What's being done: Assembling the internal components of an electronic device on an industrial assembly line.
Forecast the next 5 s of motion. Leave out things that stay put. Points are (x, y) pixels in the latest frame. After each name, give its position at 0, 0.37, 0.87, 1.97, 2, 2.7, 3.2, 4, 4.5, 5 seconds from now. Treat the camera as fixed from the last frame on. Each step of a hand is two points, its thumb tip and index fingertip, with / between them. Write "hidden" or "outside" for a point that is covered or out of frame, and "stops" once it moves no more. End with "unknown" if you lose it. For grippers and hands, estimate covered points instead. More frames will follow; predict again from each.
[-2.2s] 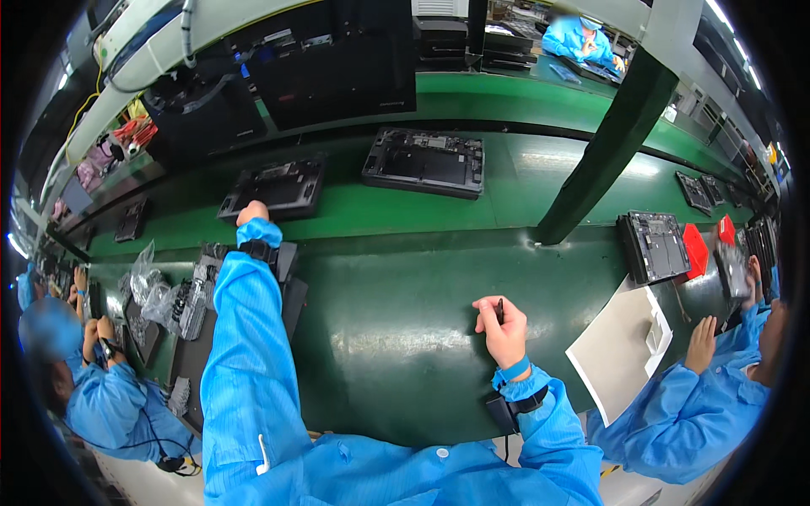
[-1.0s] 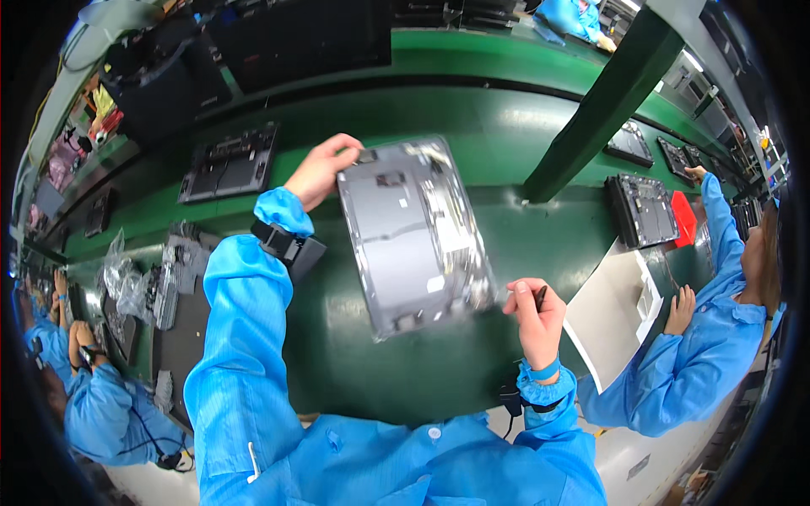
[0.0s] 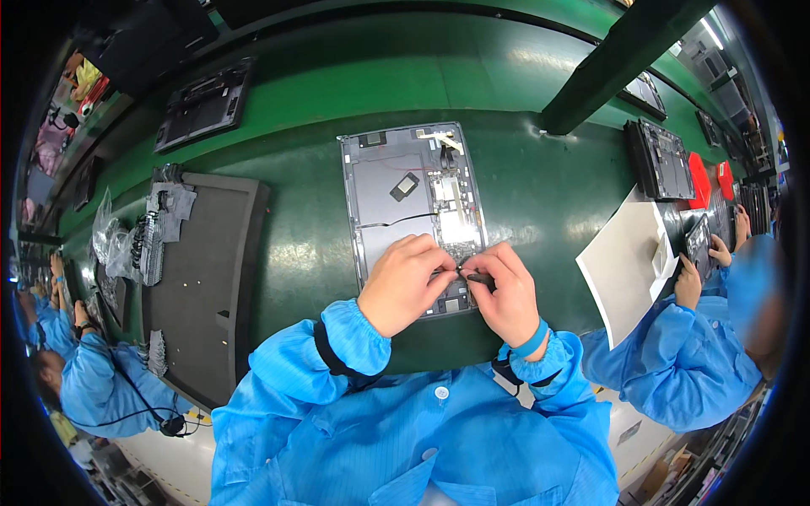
black tweezers: (480, 278) (485, 279) (487, 293) (492, 288) (492, 288) (509, 273) (508, 274) (508, 275) (503, 270) (498, 266)
left hand: (448, 275)/(448, 268) (457, 273)/(451, 266) (449, 276)/(443, 268) (439, 314)/(462, 280) (440, 314)/(462, 280) (435, 295)/(469, 271) (439, 305)/(464, 276) (438, 309)/(465, 280) (436, 308)/(448, 276) (436, 308)/(446, 279)
right hand: (475, 278)/(474, 266) (475, 283)/(473, 269) (478, 283)/(478, 270) (477, 282)/(474, 271) (477, 281)/(475, 270) (494, 270)/(493, 256) (493, 272)/(493, 254) (495, 272)/(498, 250) (506, 284)/(492, 273) (500, 280)/(480, 272)

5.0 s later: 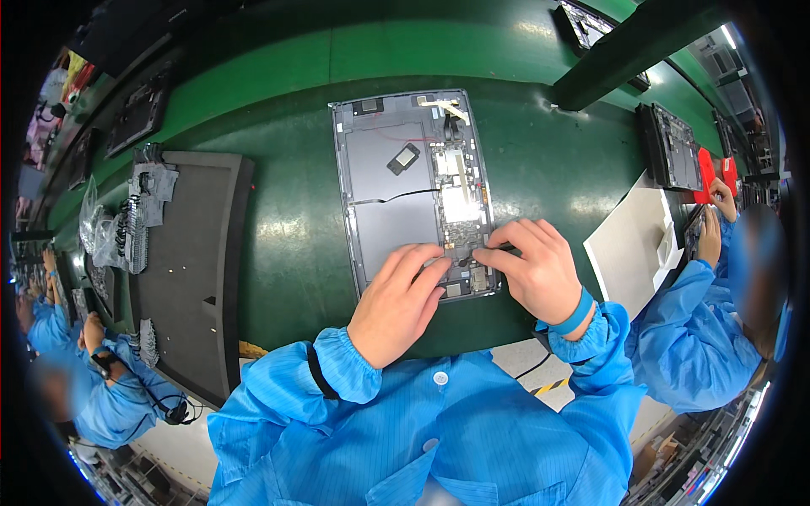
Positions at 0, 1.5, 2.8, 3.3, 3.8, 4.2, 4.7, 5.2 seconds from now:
open gray tablet chassis with loose speaker: (413, 195) (403, 216) (405, 232) stops
black tweezers: (504, 248) (498, 235) (478, 162) (487, 165) (477, 181) (516, 190) (505, 186) (501, 182)
small flat gray component: hidden hidden (155, 184) (361, 136) (408, 139) hidden hidden hidden
left hand: (436, 291)/(448, 261) (344, 243)/(335, 220) (152, 191)/(144, 175) (355, 124)/(359, 106) (405, 122)/(412, 104) (437, 134)/(447, 118) (438, 196)/(443, 187) (443, 200)/(444, 190)
right hand: (505, 264)/(484, 254) (479, 231)/(479, 240) (469, 160)/(472, 152) (470, 163)/(473, 153) (461, 186)/(465, 166) (516, 163)/(498, 174) (499, 182)/(493, 175) (493, 176)/(489, 175)

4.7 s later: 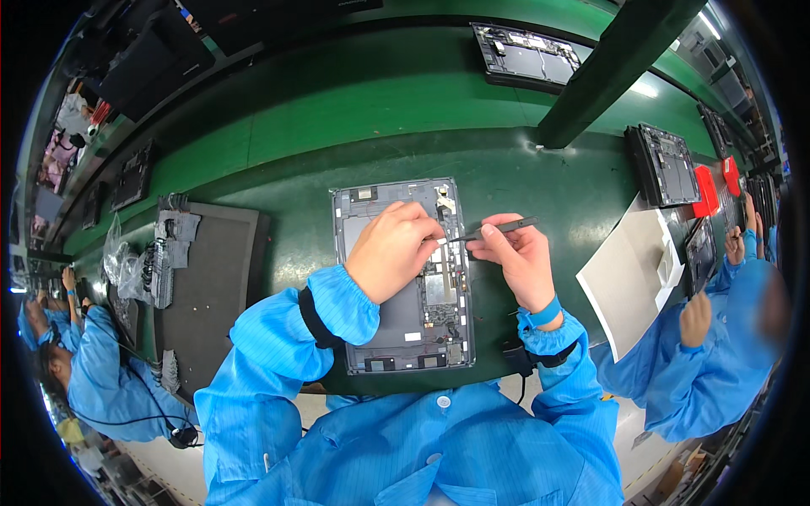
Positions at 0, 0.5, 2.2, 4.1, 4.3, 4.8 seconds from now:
left hand: (432, 245)/(436, 236) (437, 247)/(438, 239) (437, 246)/(436, 236) (437, 248)/(451, 231) stops

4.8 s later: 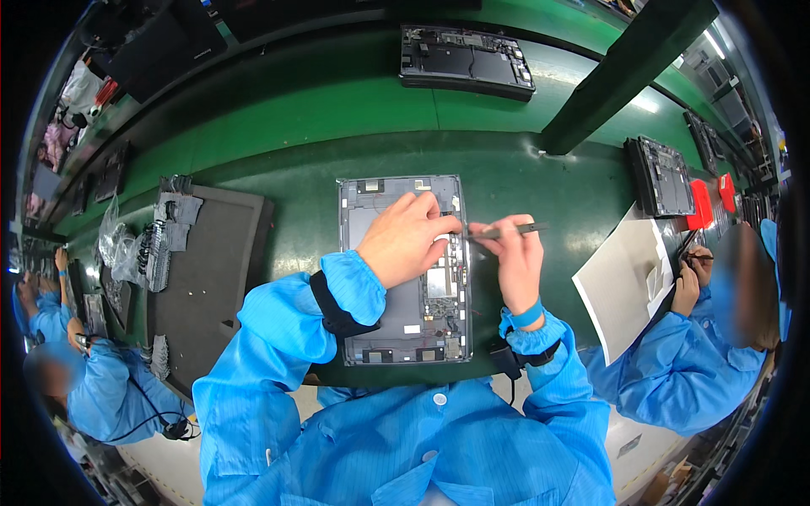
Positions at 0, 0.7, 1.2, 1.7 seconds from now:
open gray tablet chassis with loose speaker: (405, 272) (405, 272) (405, 272) (365, 173)
black tweezers: (506, 231) (507, 239) (508, 245) (500, 213)
small flat gray component: hidden hidden (442, 191) (396, 91)
left hand: (441, 243)/(456, 228) (445, 244)/(457, 228) (338, 220)/(334, 207) (318, 168)/(306, 153)
right hand: (500, 221)/(498, 219) (480, 242)/(471, 236) (493, 243)/(492, 232) (481, 203)/(466, 201)

